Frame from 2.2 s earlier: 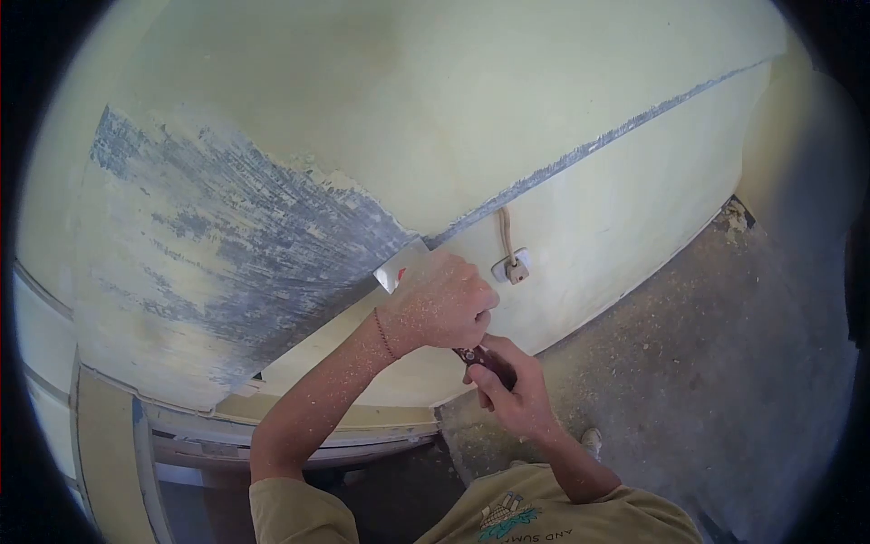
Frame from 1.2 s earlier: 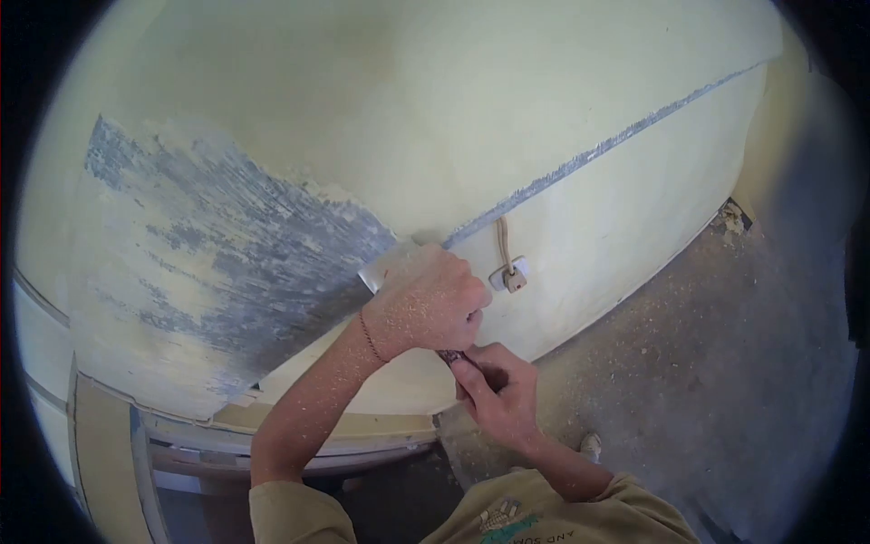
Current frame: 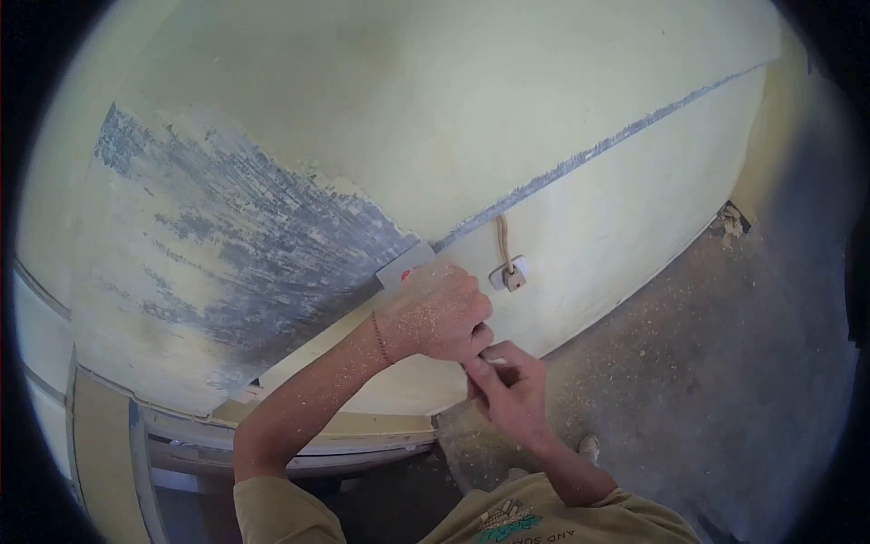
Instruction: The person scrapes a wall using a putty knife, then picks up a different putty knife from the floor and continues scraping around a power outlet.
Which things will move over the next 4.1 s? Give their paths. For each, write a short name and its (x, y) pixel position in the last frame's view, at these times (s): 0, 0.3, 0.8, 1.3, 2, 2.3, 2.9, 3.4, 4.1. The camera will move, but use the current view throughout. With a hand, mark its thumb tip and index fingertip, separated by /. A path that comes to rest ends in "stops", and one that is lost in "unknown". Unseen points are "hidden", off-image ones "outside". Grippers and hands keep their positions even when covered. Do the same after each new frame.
metal putty knife with dark brown handle: (446, 316) (447, 314) (447, 316) (438, 308) (445, 307) (451, 311) (432, 278) (445, 307) (429, 281)
left hand: (472, 323)/(451, 317) (476, 321)/(457, 317) (477, 326)/(457, 320) (467, 317)/(450, 308) (476, 320)/(461, 310) (479, 322)/(465, 316) (459, 302)/(442, 292) (476, 321)/(458, 310) (461, 297)/(443, 290)
right hand: (467, 360)/(468, 368) (475, 353)/(477, 360) (476, 358)/(475, 361) (468, 354)/(466, 358) (476, 353)/(476, 357) (479, 351)/(479, 359) (463, 325)/(464, 337) (474, 348)/(476, 357) (463, 336)/(467, 348)

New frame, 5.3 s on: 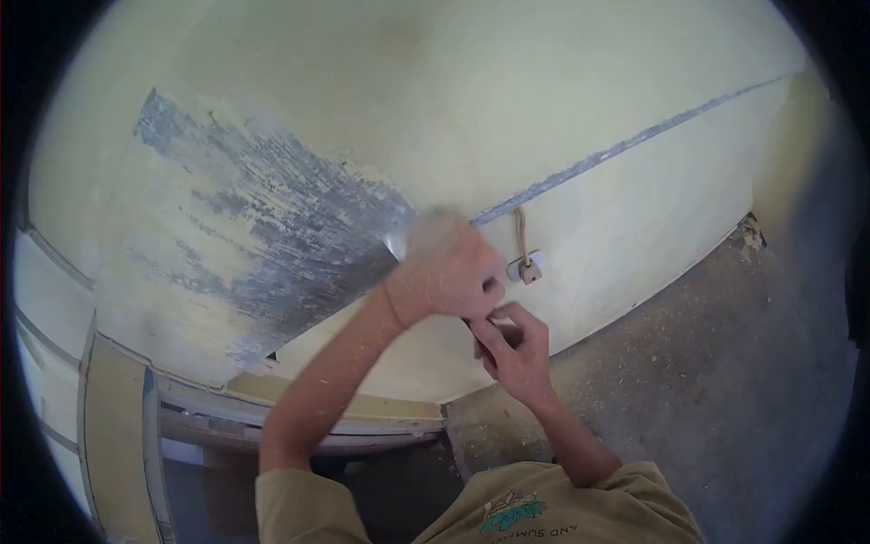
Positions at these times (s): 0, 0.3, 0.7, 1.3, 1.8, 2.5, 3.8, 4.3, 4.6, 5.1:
metal putty knife with dark brown handle: (458, 277) (595, 410) (630, 388) (540, 404) (520, 430) (516, 410) (412, 233) (449, 289) (448, 281) (449, 282)
left hand: (487, 286)/(474, 280) (493, 385)/(492, 384) (499, 468)/(507, 474) (548, 407)/(550, 408) (524, 441)/(518, 439) (527, 429)/(514, 414) (383, 193)/(407, 213) (423, 249)/(440, 268) stops
right hand: (480, 323)/(482, 327) (605, 421)/(606, 424) (635, 412)/(637, 411) (607, 420)/(615, 418) (635, 399)/(645, 399) (526, 424)/(520, 402) (446, 315)/(449, 276) (476, 351)/(477, 321) (471, 349)/(474, 316) (470, 350)/(472, 314)

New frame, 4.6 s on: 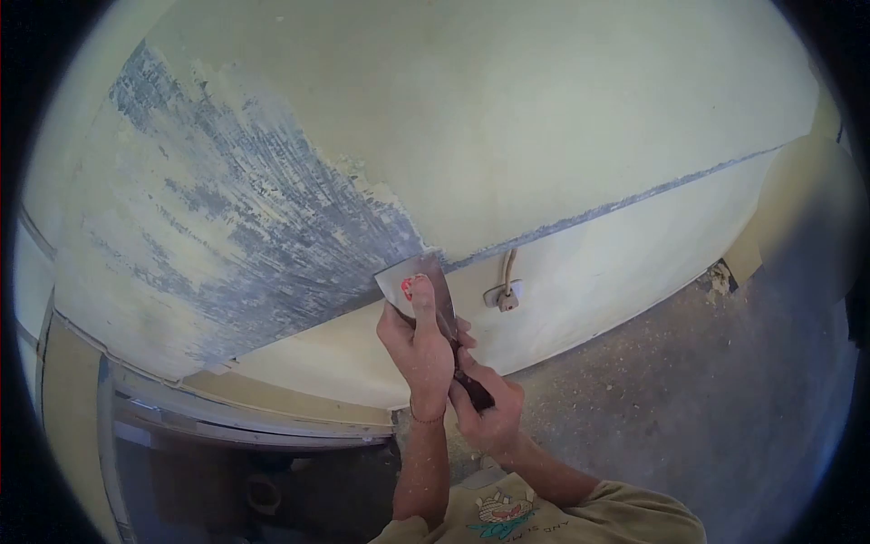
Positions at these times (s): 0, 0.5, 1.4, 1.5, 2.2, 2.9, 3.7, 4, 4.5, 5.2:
metal putty knife with dark brown handle: (440, 316) (441, 316) (442, 328) (445, 324) (437, 311) (444, 317) (448, 323) (457, 323) (441, 284) (454, 321)
left hand: (417, 277)/(434, 293) (418, 276)/(432, 294) (423, 282)/(437, 301) (423, 282)/(437, 299) (414, 259)/(428, 284) (418, 269)/(436, 288) (423, 279)/(438, 298) (434, 282)/(442, 294) (411, 220)/(420, 240) (431, 277)/(441, 293)
right hand: (455, 385)/(462, 353) (453, 386)/(461, 351) (463, 394)/(464, 356) (462, 386)/(464, 352) (447, 379)/(450, 350) (461, 377)/(462, 347) (471, 382)/(468, 354) (476, 379)/(474, 351) (462, 349)/(460, 324) (475, 377)/(473, 349)

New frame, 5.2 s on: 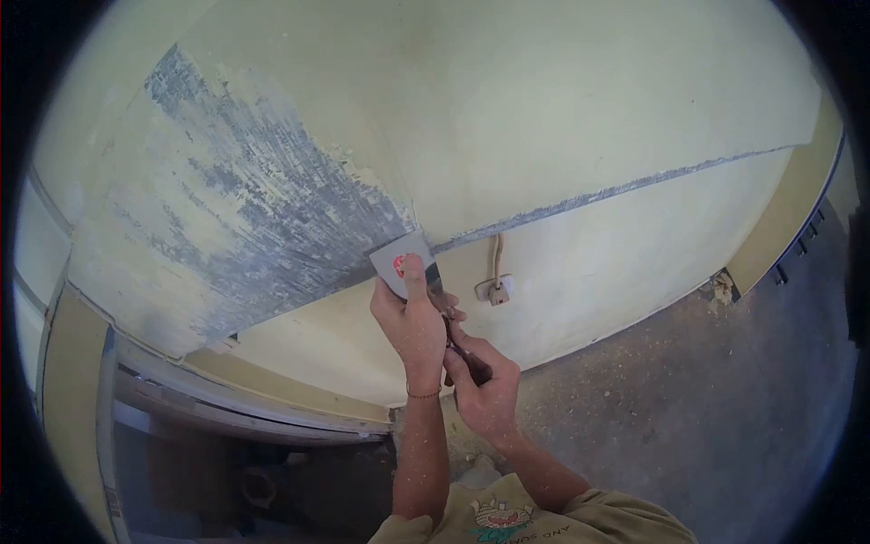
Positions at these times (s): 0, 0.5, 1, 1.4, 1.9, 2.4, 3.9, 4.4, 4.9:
metal putty knife with dark brown handle: (432, 296) (422, 283) (438, 303) (431, 293) (378, 203) (428, 299) (405, 265) (421, 284) (403, 251)
left hand: (411, 255)/(421, 271) (398, 228)/(413, 250) (415, 256)/(426, 268) (407, 245)/(418, 261) (345, 145)/(355, 183) (403, 254)/(417, 274) (378, 209)/(394, 226) (391, 231)/(407, 250) (372, 193)/(394, 217)
right hand: (450, 352)/(450, 326) (439, 338)/(437, 313) (454, 355)/(456, 325) (447, 345)/(448, 320) (404, 285)/(405, 253) (443, 353)/(444, 327) (426, 324)/(423, 299) (439, 340)/(438, 310) (421, 317)/(420, 292)

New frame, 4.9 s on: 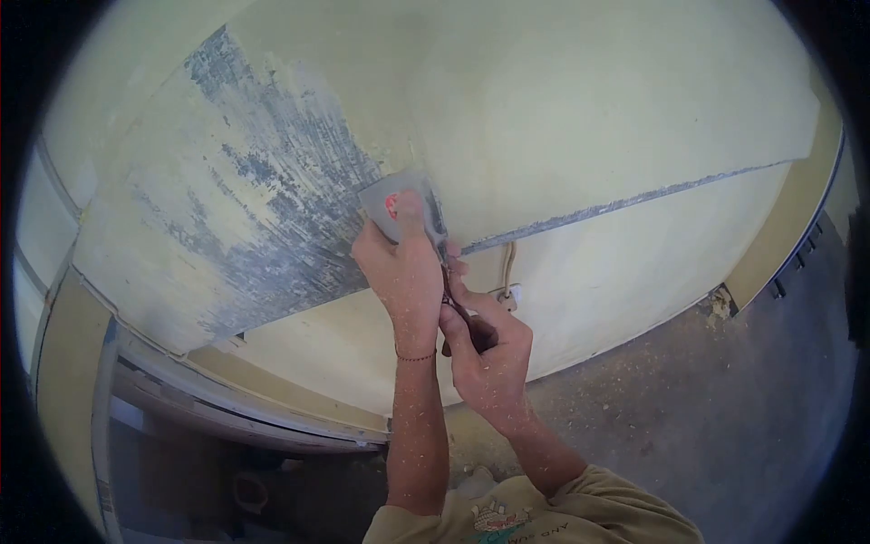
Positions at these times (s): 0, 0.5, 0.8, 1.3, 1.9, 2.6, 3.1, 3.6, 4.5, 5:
metal putty knife with dark brown handle: (434, 250) (433, 269) (434, 278) (396, 170) (432, 283) (422, 279) (419, 277) (431, 264) (422, 271) (402, 234)
left hand: (408, 192)/(425, 217) (400, 212)/(413, 229) (410, 230)/(423, 249) (361, 100)/(376, 140) (404, 233)/(423, 254) (392, 231)/(409, 250) (390, 226)/(409, 247) (395, 214)/(419, 236) (390, 207)/(402, 218) (369, 156)/(376, 181)
right hand: (448, 315)/(447, 291) (446, 326)/(446, 302) (448, 340)/(449, 315) (419, 249)/(417, 224) (452, 340)/(452, 311) (436, 338)/(438, 316) (437, 334)/(437, 311) (452, 323)/(453, 297) (437, 337)/(438, 304) (413, 291)/(415, 262)

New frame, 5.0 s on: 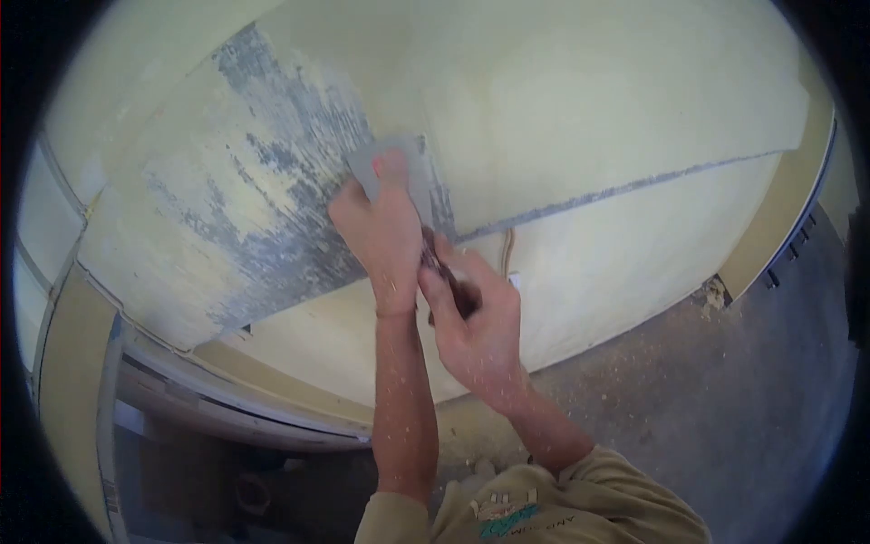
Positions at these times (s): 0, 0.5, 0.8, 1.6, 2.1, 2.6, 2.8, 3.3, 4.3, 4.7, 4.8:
metal putty knife with dark brown handle: (417, 215) (421, 222) (417, 221) (424, 228) (390, 131) (407, 237) (391, 214) (404, 221) (411, 198) (421, 218) (405, 208)
left hand: (387, 146)/(390, 170) (393, 168)/(401, 186) (388, 166)/(401, 186) (397, 174)/(405, 191) (362, 61)/(355, 99) (378, 180)/(387, 190) (366, 149)/(376, 163) (370, 145)/(372, 166) (372, 130)/(375, 155) (379, 168)/(388, 184) (369, 156)/(375, 172)
right hand: (430, 264)/(431, 239) (441, 286)/(443, 258) (430, 279)/(431, 254) (437, 292)/(439, 264) (411, 190)/(408, 173) (415, 292)/(417, 273) (399, 270)/(401, 246) (418, 279)/(423, 249) (434, 247)/(432, 226) (440, 272)/(441, 247) (429, 264)/(430, 243)

